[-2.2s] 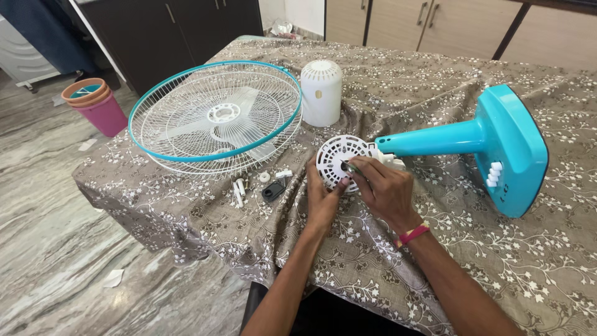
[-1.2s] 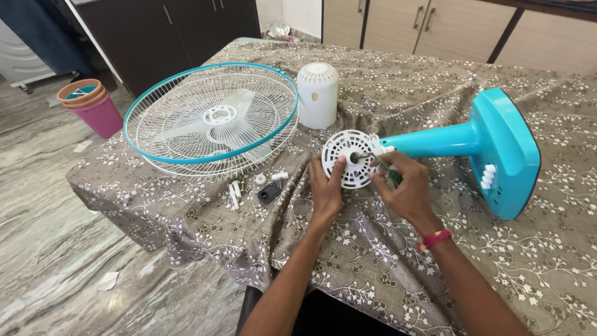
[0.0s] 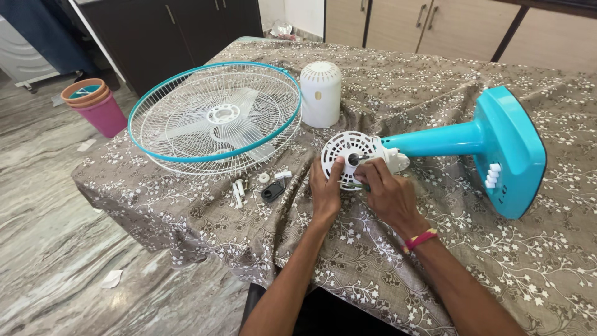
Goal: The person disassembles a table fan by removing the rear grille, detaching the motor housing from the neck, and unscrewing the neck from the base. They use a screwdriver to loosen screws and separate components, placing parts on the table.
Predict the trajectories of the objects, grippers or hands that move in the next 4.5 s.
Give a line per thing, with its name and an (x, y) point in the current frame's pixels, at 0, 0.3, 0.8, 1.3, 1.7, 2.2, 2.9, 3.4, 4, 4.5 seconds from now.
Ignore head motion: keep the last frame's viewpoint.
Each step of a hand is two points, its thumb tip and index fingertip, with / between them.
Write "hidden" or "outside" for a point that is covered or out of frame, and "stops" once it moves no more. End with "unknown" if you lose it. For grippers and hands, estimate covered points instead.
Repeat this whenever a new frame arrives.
green-handled screwdriver: (360, 187) (369, 183) (395, 167) (406, 167) (404, 168) (410, 167) (407, 165) (369, 189) (364, 192) (358, 195)
left hand: (338, 159)/(318, 154) (339, 160)/(325, 156) (333, 158)/(325, 156) (326, 155)/(326, 154) (324, 157)/(326, 156) (322, 157)/(324, 156) (321, 158)/(314, 155) (328, 157)/(329, 167) (329, 159)/(330, 170) (331, 159)/(331, 172)
right hand: (363, 176)/(361, 172) (362, 171)/(365, 169) (387, 157)/(390, 157) (396, 152)/(393, 157) (391, 154)/(389, 160) (396, 154)/(392, 161) (393, 154)/(390, 160) (356, 184)/(359, 178) (355, 183)/(354, 177) (348, 182)/(360, 181)

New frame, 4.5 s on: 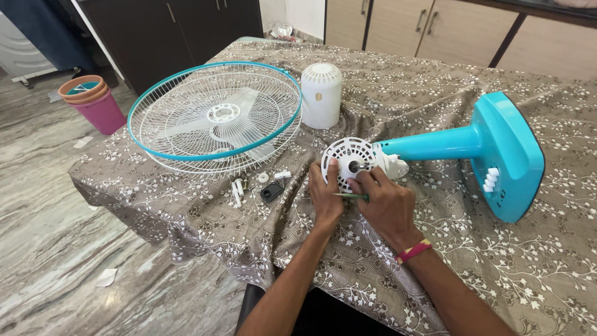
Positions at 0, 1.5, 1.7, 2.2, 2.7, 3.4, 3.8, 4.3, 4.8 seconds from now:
green-handled screwdriver: (358, 196) (395, 201) (394, 202) (393, 204) (389, 204) (392, 199) (393, 202) (389, 205) (388, 204)
left hand: (332, 160)/(332, 173) (347, 166)/(334, 166) stops
right hand: (349, 183)/(361, 183) (395, 206)/(396, 197) (392, 206)/(393, 197) (393, 210)/(397, 200) (387, 204)/(394, 203) (391, 206)/(399, 196) (390, 200)/(399, 206) (386, 207)/(390, 202) (383, 208)/(394, 200)

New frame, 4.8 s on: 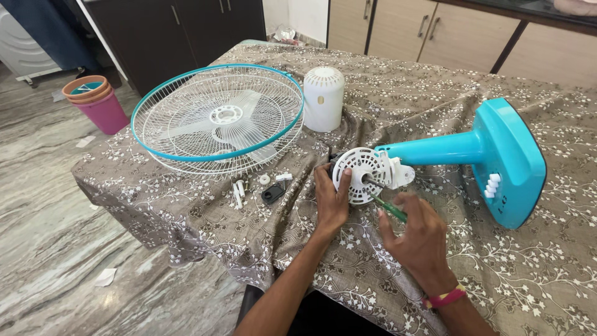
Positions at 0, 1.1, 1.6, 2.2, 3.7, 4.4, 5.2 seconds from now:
green-handled screwdriver: (390, 208) (392, 206) (395, 204) (392, 205) (385, 202) (387, 210) (380, 199)
left hand: (347, 169)/(335, 169) (346, 169)/(333, 168) (349, 170)/(335, 168) (347, 169)/(334, 168) (357, 171)/(334, 163) (356, 173)/(334, 165) (359, 176)/(335, 171)
right hand: (385, 211)/(396, 204) (390, 207)/(396, 203) (397, 210)/(401, 202) (391, 211)/(397, 202) (397, 211)/(401, 208) (390, 204)/(382, 211) (386, 205)/(395, 210)

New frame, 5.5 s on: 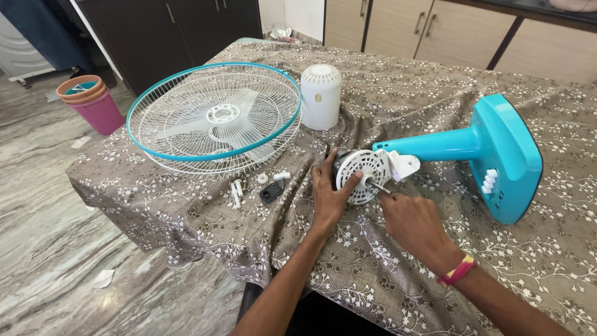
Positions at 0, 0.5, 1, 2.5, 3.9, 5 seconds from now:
fan motor with white vented plate and bracket: (362, 175) (363, 175) (362, 176) (341, 177) (354, 185) (363, 176)
green-handled screwdriver: (378, 198) (378, 199) (386, 206) (413, 166) (399, 181) (413, 180)
left hand: (361, 176)/(333, 152) (362, 177)/(339, 152) (360, 176)/(338, 152) (313, 162)/(314, 161) (354, 182)/(341, 159) (345, 195)/(368, 142)
right hand: (391, 206)/(390, 205) (383, 198)/(382, 212) (384, 199)/(381, 211) (397, 166)/(395, 160) (386, 191)/(380, 174) (391, 193)/(395, 174)

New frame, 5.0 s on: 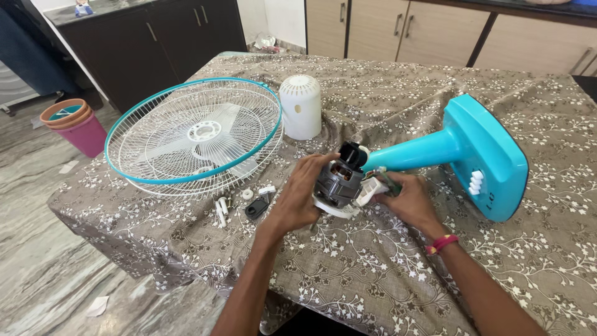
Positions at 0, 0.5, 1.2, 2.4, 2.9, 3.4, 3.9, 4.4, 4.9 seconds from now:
fan motor with white vented plate and bracket: (340, 185) (362, 189) (350, 193) (326, 174) (325, 170) (322, 172) (316, 172) stops
green-handled screwdriver: (391, 185) (398, 189) (391, 185) (362, 197) (359, 196) (356, 194) (342, 186) (347, 181) (347, 180)
turquoise fan base with stand: (469, 151) (469, 151) (471, 152) (466, 154) (465, 155) (463, 157) (453, 159) stops
left hand: (323, 206)/(339, 152) (336, 205)/(368, 191) (339, 235)/(345, 203) (309, 198)/(310, 169) (335, 196)/(336, 171) (325, 200)/(321, 183) (306, 194)/(302, 177) (309, 197)/(310, 176) (313, 192)/(307, 183)
right hand: (371, 199)/(373, 180) (385, 196)/(384, 178) (374, 209)/(366, 174) (347, 211)/(340, 190) (334, 201)/(336, 192) (336, 196)/(334, 187) (324, 186)/(319, 181) (327, 182)/(326, 175) (326, 186)/(327, 181)

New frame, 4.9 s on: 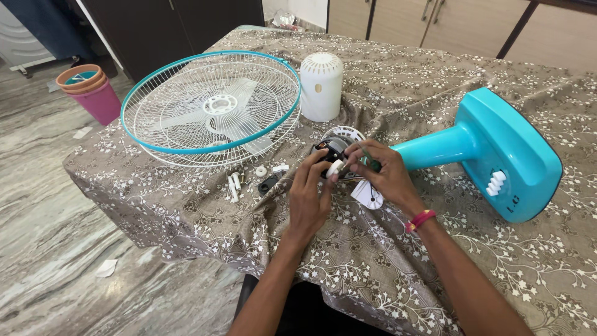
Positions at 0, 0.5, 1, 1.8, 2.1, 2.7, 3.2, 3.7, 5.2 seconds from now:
fan motor with white vented plate and bracket: (337, 152) (338, 151) (339, 150) (339, 153) (337, 153) (330, 155) (326, 155) (327, 154) (333, 165)
green-handled screwdriver: (371, 163) (368, 164) (368, 163) (393, 153) (390, 151) (380, 175) (372, 195) (372, 193) (399, 150)
left hand: (335, 173)/(329, 163) (330, 175)/(337, 156) (330, 170)/(333, 153) (323, 166)/(327, 150) (319, 165)/(322, 150) (316, 170)/(317, 157) (318, 177)/(321, 166) (321, 179)/(325, 163) (345, 199)/(339, 189)
right hand: (349, 167)/(350, 163) (349, 171)/(347, 162) (348, 169)/(346, 161) (374, 152)/(372, 151) (368, 155)/(366, 145) (364, 198)/(361, 171) (373, 199)/(360, 172) (368, 187)/(367, 166) (398, 164)/(387, 133)

